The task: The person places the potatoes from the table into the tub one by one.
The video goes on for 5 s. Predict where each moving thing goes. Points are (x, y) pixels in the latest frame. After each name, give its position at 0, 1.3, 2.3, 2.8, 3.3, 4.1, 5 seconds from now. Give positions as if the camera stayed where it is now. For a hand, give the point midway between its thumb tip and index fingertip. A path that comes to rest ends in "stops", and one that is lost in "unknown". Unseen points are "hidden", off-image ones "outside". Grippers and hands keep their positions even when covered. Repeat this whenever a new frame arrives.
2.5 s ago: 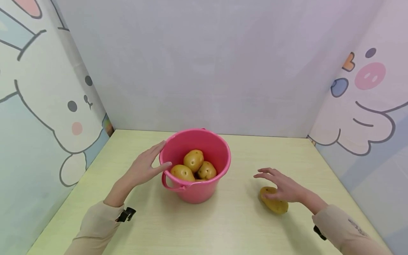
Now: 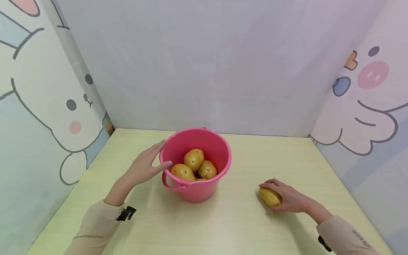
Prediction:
yellow potato: (272, 198) (266, 193) (265, 183) (264, 171) (261, 160) (243, 146) (214, 143)
right hand: (267, 200) (261, 198) (259, 189) (258, 177) (255, 165) (237, 151) (207, 149)

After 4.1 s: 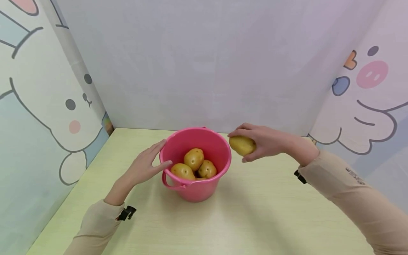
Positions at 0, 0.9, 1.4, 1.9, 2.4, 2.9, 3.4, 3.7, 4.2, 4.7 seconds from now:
yellow potato: (243, 145) (214, 142) (202, 139) (195, 139) (189, 140) (185, 155) stops
right hand: (237, 150) (207, 148) (193, 143) (185, 143) (179, 144) (181, 141) (190, 137) (196, 138) (206, 143) unknown

